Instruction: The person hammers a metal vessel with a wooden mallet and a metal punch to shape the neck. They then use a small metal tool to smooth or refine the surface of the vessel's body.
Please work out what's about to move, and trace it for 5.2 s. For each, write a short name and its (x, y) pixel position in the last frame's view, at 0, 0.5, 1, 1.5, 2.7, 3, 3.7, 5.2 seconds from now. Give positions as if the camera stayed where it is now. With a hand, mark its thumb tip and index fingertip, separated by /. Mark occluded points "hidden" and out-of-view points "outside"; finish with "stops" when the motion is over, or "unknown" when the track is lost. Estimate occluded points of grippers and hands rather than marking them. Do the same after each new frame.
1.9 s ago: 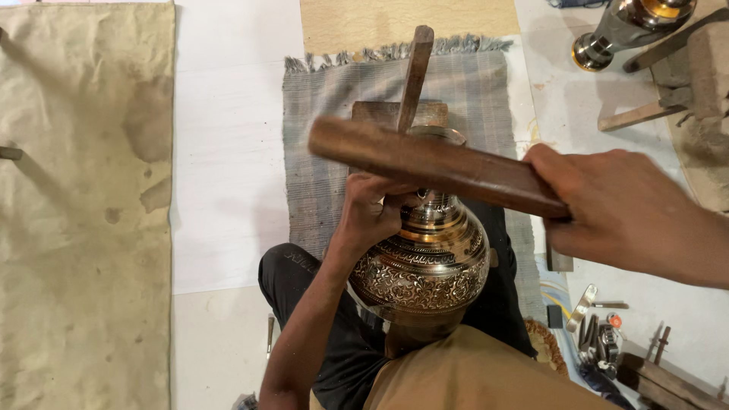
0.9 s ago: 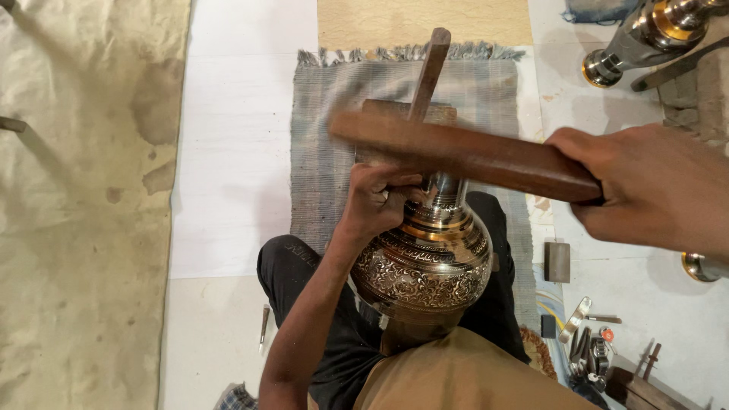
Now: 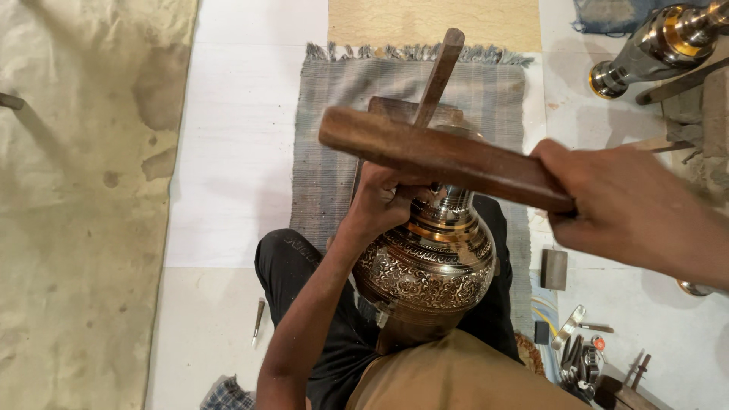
flat wooden mallet: (447, 161) (462, 114) (498, 120) (530, 228) (572, 220) (542, 221) (580, 222) (542, 231)
dark metal punch: (433, 187) (443, 177) (408, 149) (460, 159) (468, 182) (465, 181) (475, 184) (468, 189)
left hand: (421, 182)/(433, 174) (418, 179)/(440, 168) (407, 160)/(410, 141) (448, 174)/(466, 151) (431, 189)/(466, 169) (430, 190)/(464, 165) (430, 197)/(474, 174) (434, 192)/(475, 171)
right hand: (559, 223)/(555, 181) (549, 206)/(556, 169) (523, 217)/(536, 193) (506, 273)/(512, 263) (573, 272)/(608, 227) (555, 273)/(583, 225) (560, 278)/(579, 241) (556, 274)/(584, 225)

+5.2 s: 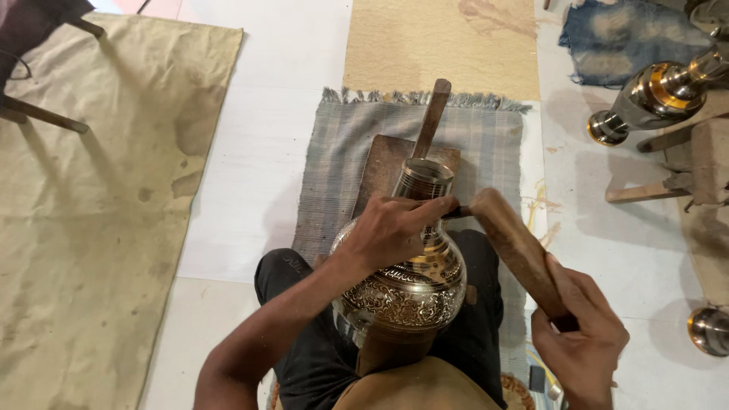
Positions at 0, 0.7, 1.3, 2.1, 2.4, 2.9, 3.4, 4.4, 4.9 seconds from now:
flat wooden mallet: (524, 260) (527, 254) (579, 261) (525, 257) (562, 264) (540, 245) (544, 247) (504, 293) (509, 294)
dark metal punch: (450, 213) (451, 211) (453, 217) (445, 218) (443, 217) (429, 213) (439, 221) (281, 289) (323, 367)
left hand: (420, 215)/(454, 196) (419, 212)/(453, 198) (427, 217)/(454, 205) (417, 213)/(447, 205) (427, 222)/(443, 203) (417, 206)/(443, 201) (411, 215)/(440, 211) (290, 291)/(283, 282) (328, 360)/(338, 363)
right hand: (538, 306)/(563, 255) (544, 300)/(565, 250) (552, 303)/(576, 255) (558, 303)/(572, 252) (562, 303)/(571, 253) (588, 288)/(568, 240) (585, 283)/(570, 234) (492, 304)/(498, 288) (491, 305)/(496, 293)

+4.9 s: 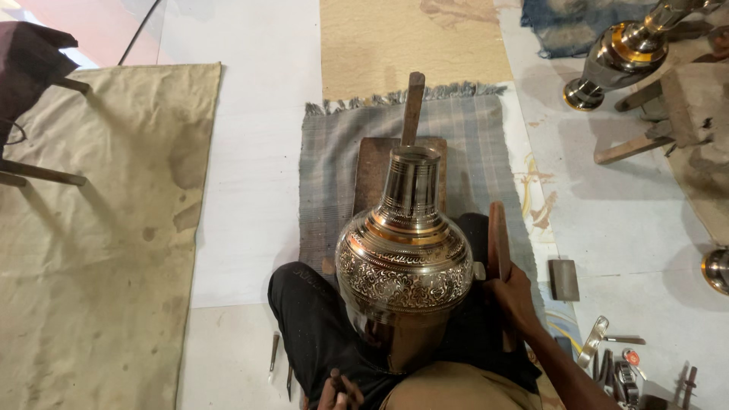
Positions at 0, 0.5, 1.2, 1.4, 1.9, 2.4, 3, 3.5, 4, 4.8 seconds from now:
engraved metal vase: (404, 260) (404, 260) (404, 260) (404, 260) (390, 247) (388, 258) (383, 223) (382, 254) (382, 243) (388, 238)
dark metal punch: (337, 382) (308, 297) (306, 310) (313, 281) (316, 268) hidden hidden hidden hidden (299, 255)
wooden stand with pegs: (387, 156) (387, 156) (387, 156) (387, 156) (387, 156) (387, 156) (387, 156) (387, 156) (387, 156) (412, 162)
left hand: (340, 373)/(351, 376) (315, 302)/(318, 289) (320, 304)/(329, 308) (323, 283)/(329, 282) (317, 274)/(330, 262) (319, 281)/(338, 266) (272, 280)/(297, 257) (350, 323)/(324, 308) (376, 312)/(338, 303) (307, 253)/(305, 250)
right hand: (486, 282)/(489, 271) (492, 282)/(493, 274) (505, 281)/(510, 274) (506, 284)/(508, 277) (433, 298)/(408, 295) (436, 289)/(415, 275) (452, 279)/(408, 269) (431, 275)/(399, 271) (421, 289)/(401, 283) (412, 270)/(420, 252)

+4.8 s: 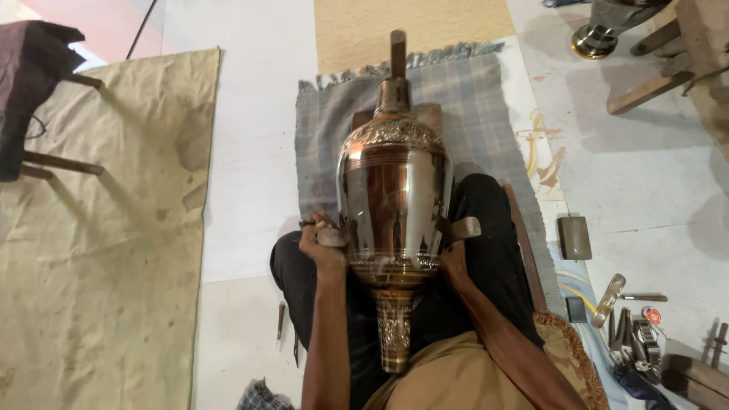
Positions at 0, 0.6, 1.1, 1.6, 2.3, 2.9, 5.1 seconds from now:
dark metal punch: (310, 223) (304, 228) (311, 235) (311, 247) (312, 243) (282, 289) hidden
wooden stand with pegs: (419, 121) (413, 112) (389, 109) (386, 110) (429, 119) (376, 130) (376, 130)
left hand: (318, 221)/(316, 219) (310, 232)/(316, 227) (330, 233)/(328, 222) (327, 250)/(329, 250) (325, 245)/(335, 249) (291, 285)/(296, 282) (300, 278)/(293, 275)
right hand: (426, 236)/(435, 218) (429, 242)/(432, 224) (486, 203)/(481, 206) (493, 228)/(496, 237) (477, 219)/(475, 235) (522, 242)/(522, 240) (572, 354)/(583, 352)

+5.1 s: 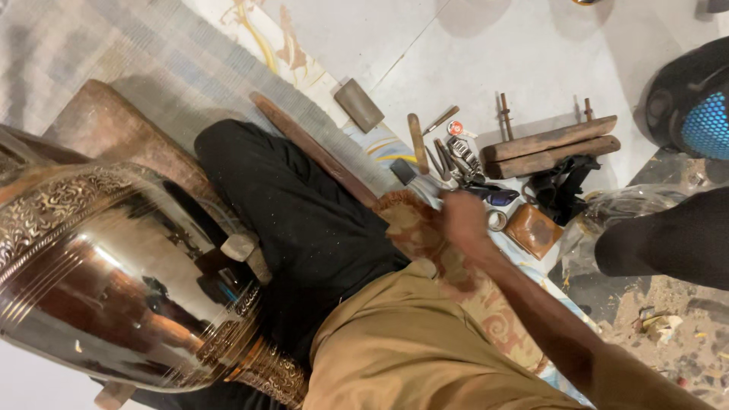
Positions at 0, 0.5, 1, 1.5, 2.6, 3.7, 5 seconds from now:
engraved metal vase: (120, 279) (120, 279) (120, 279) (95, 319) (67, 290) (67, 303) (106, 311)
metal divider compass: hidden (442, 204) (246, 227) (141, 243) (103, 217) (97, 223) (108, 233)
left hand: (167, 374)/(156, 376) (169, 395)/(158, 399) (104, 397)/(89, 402) (121, 258)/outside (116, 254)/outside (70, 353)/outside (98, 382)/(82, 379)
right hand: (431, 214)/(437, 205) (446, 216)/(449, 197) (260, 240)/(227, 206) (151, 268)/(96, 233) (99, 255)/(106, 217) (127, 221)/(101, 207) (136, 228)/(109, 204)

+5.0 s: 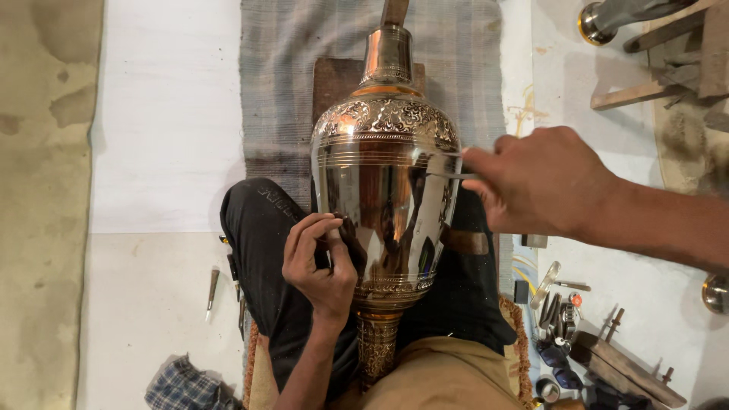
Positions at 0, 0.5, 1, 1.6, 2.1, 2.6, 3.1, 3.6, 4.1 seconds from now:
metal divider compass: (456, 169) (421, 175) (468, 169) (445, 172) (446, 184) (427, 155) (468, 181) (517, 174) (543, 197)
left hand: (331, 232)/(336, 222) (328, 224)/(329, 219) (324, 229)/(333, 219) (324, 227)/(330, 215) (324, 224)/(332, 213) (322, 223)/(322, 205) (316, 104)/(316, 116) (304, 117)/(329, 122) (319, 132)/(315, 118)
right hand: (486, 185)/(478, 158) (460, 163)/(477, 147) (478, 183)/(474, 167) (469, 194)/(464, 181) (477, 201)/(482, 182) (459, 149)/(467, 140) (486, 163)/(462, 177) (540, 151)/(509, 187) (539, 193)/(521, 200)

